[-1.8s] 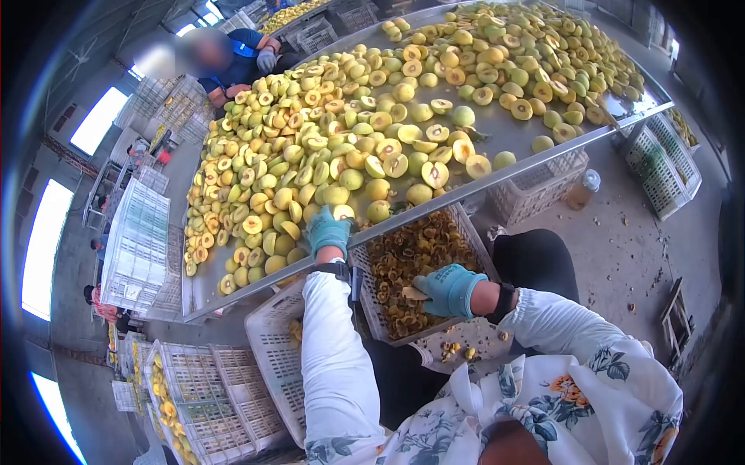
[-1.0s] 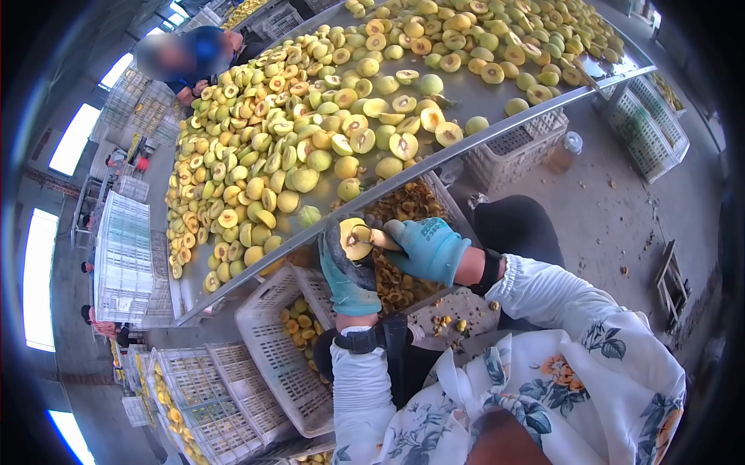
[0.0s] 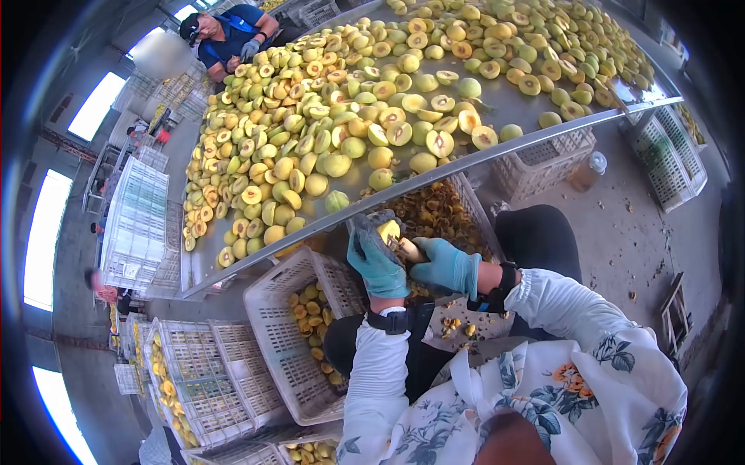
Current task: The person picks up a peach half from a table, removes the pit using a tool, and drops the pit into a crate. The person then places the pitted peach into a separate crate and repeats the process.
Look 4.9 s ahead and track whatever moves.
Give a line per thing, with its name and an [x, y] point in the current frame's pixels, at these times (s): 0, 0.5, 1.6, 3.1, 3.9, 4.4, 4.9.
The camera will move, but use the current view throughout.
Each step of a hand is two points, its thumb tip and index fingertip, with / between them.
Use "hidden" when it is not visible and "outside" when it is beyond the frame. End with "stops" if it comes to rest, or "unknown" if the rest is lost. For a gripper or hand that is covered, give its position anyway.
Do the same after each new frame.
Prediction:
wooden-handled pitting tool: [409, 249] [409, 255] hidden [455, 252] [395, 242] [397, 252] [401, 255]
green-skinned peach half: [336, 201] [336, 201] [339, 200] [329, 246] [370, 241] [375, 238] [377, 237]
left hand: [362, 224]/[379, 215] [365, 221]/[383, 217] [336, 193]/[316, 190] [319, 242]/[320, 229] [373, 231]/[366, 215] [350, 219]/[377, 214] [359, 217]/[379, 213]
right hand: [410, 274]/[407, 259] [412, 274]/[413, 259] [463, 291]/[462, 285] [458, 276]/[463, 262] [401, 262]/[414, 244] [396, 275]/[393, 260] [399, 272]/[402, 284]

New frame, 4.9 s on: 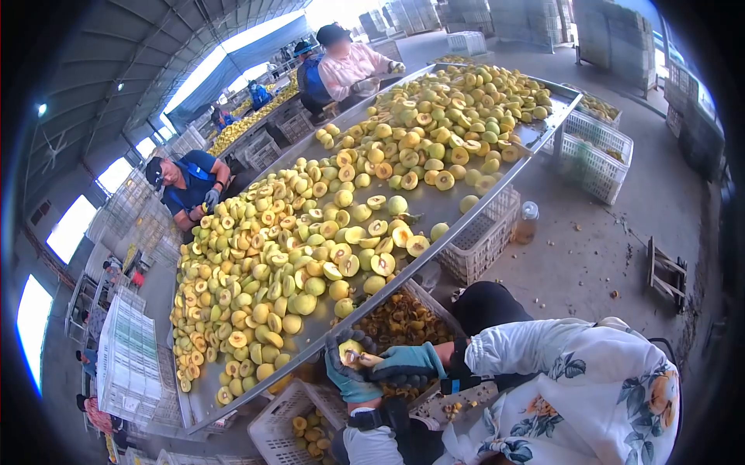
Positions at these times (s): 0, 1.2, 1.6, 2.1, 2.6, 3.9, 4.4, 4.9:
wooden-handled pitting tool: [370, 360] [405, 363] [413, 358] hidden hidden [366, 337] [364, 343] [366, 354]
green-skinned peach half: [350, 353] [277, 412] hidden hidden hidden hidden hidden hidden
yellow peach half: [383, 264] [383, 264] [383, 264] hidden hidden [349, 345] stops
left hand: [329, 341]/[344, 334] [271, 402]/[268, 394] [276, 427]/[278, 424] [339, 361]/[340, 355] [375, 336]/[368, 332] [356, 336]/[346, 328] [327, 339]/[342, 329] [317, 343]/[334, 333]
right hand: [371, 373]/[379, 383] [432, 363]/[428, 357] [426, 361]/[420, 354] [375, 270]/[370, 258] [376, 270]/[374, 259] [378, 349]/[378, 333] [377, 353]/[378, 337] [376, 369]/[375, 355]

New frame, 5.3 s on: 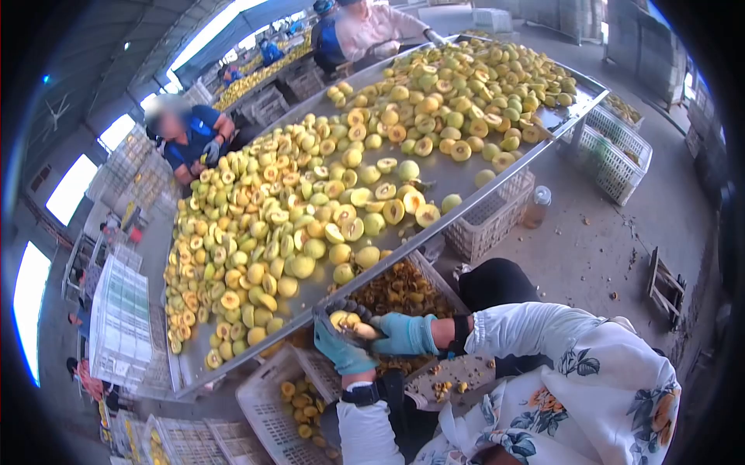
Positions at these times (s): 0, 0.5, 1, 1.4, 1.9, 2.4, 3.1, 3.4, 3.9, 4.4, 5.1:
wooden-handled pitting tool: [364, 331] [367, 331] [370, 332] [372, 344] [380, 349] [387, 352] [370, 313] [368, 322] [369, 330] [373, 346] hidden
yellow peach half: [343, 322] [347, 320] [352, 319] [328, 333] hidden hidden hidden hidden hidden hidden hidden
yellow-green peach half: [302, 266] [302, 266] [302, 266] [302, 266] [302, 266] [304, 262] [348, 313] [347, 317] [350, 318] [323, 329] hidden
left hand: [324, 309]/[339, 304] [319, 308]/[343, 308] [328, 310]/[339, 304] [312, 319]/[320, 316] [256, 332]/[246, 329] [311, 276]/[294, 268] [320, 302]/[349, 299] [323, 309]/[339, 305] [331, 308]/[339, 300] [333, 324]/[330, 320] [267, 302]/[256, 282]
right hand: [372, 348]/[366, 334] [371, 348]/[364, 339] [376, 350]/[375, 344] [378, 357]/[377, 342] [439, 363]/[430, 354] [406, 359]/[400, 350] [383, 326]/[382, 309] [380, 338]/[382, 323] [376, 348]/[371, 345] [385, 360]/[379, 346] [418, 365]/[413, 357]

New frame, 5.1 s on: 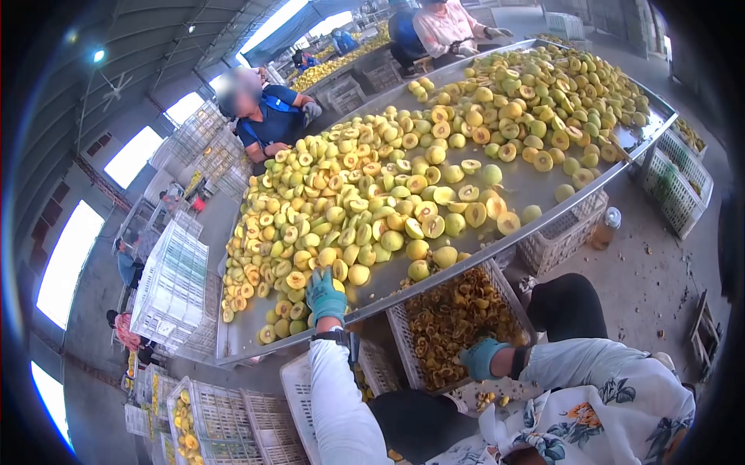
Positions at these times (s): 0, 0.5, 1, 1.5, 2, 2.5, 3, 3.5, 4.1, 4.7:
wooden-handled pitting tool: hidden hidden [444, 318] [443, 323] [441, 333] [437, 343] hidden hidden [445, 323] [439, 328]
yellow peach half: hidden [370, 287] [413, 317] [422, 322] [426, 319] [417, 324] hidden hidden hidden hidden
yellow peach half: hidden hidden [347, 307] [347, 307] [347, 307] [347, 307] [347, 307] [367, 312] [402, 319] [423, 320]
left hand: [336, 288]/[328, 266] [380, 291]/[364, 281] [382, 301]/[407, 296] [400, 299]/[425, 301] [423, 307]/[412, 291] [420, 321]/[408, 304] [320, 328]/[303, 327] [348, 298]/[335, 295] [415, 314]/[409, 302] [416, 310]/[415, 299]
right hand: [474, 371]/[471, 363] [468, 378]/[463, 369] [454, 334]/[453, 313] [454, 337]/[456, 321] [449, 351]/[449, 335] [440, 360]/[428, 344] [473, 361]/[471, 356] [484, 383]/[486, 376] [454, 339]/[455, 321] [450, 344]/[453, 329]

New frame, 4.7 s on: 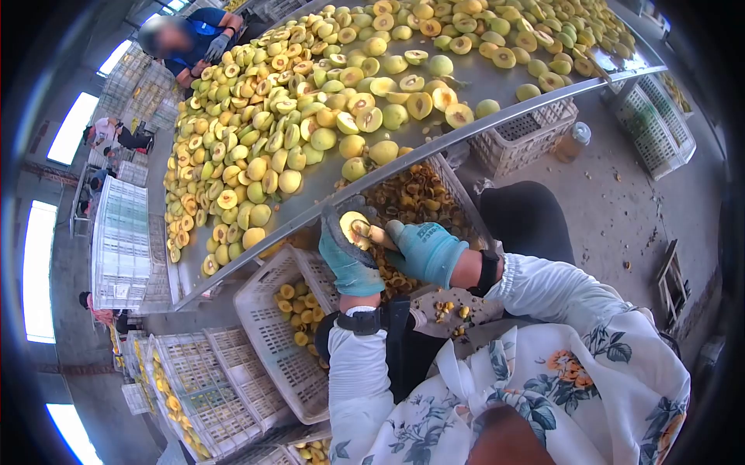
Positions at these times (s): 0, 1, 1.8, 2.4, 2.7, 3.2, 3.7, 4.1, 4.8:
wooden-handled pitting tool: [378, 236] hidden hidden [395, 221] [389, 221] [385, 236] [385, 244] [390, 249] hidden
yellow peach half: [355, 229] [278, 305] hidden hidden hidden hidden hidden hidden hidden
golden peach half: [352, 145] [352, 145] [351, 176] [351, 217] [361, 218] [362, 221] [364, 225] [374, 227] hidden
left hand: [346, 218]/[345, 203] [257, 288]/[260, 287] [363, 147]/[337, 146] [370, 213]/[352, 196] [376, 212]/[363, 198] [335, 209]/[350, 199] [341, 208]/[361, 203] [347, 212]/[364, 202] [256, 313]/[254, 313]
right hand: [393, 256]/[395, 237] [435, 275]/[431, 267] [437, 290]/[431, 282] [408, 239]/[410, 219] [404, 239]/[406, 222] [394, 258]/[395, 239] [394, 267]/[389, 247] [396, 272]/[384, 256] [455, 278]/[449, 272]

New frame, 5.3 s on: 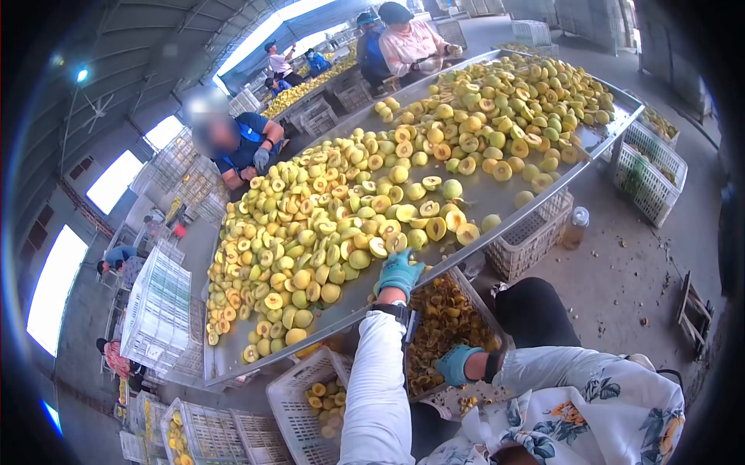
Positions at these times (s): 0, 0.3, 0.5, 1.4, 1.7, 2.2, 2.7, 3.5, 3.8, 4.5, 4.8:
wooden-handled pitting tool: hidden hidden [417, 348] [412, 327] [410, 338] [407, 341] [412, 339] [392, 345] [399, 362] [407, 334] [416, 313]
yellow peach half: [373, 286] [347, 298] [334, 304] [390, 326] [392, 330] [395, 329] [398, 322] [353, 370] [385, 370] [319, 447] hidden
left hand: [417, 264]/[405, 249] [357, 286]/[343, 282] [323, 293]/[327, 287] [365, 306]/[393, 302] [374, 308]/[394, 308] [395, 319]/[390, 304] [385, 311]/[390, 303] [358, 364]/[344, 351] [365, 359]/[376, 352] [322, 435]/[314, 432] outside
right hand: [448, 378]/[445, 370] [450, 376]/[444, 367] [435, 361]/[430, 348] [422, 340]/[417, 319] [421, 351]/[422, 338] [414, 358]/[406, 350] [416, 357]/[408, 348] [394, 365]/[388, 343] [402, 380]/[397, 360] [406, 353]/[409, 335] [416, 327]/[420, 318]

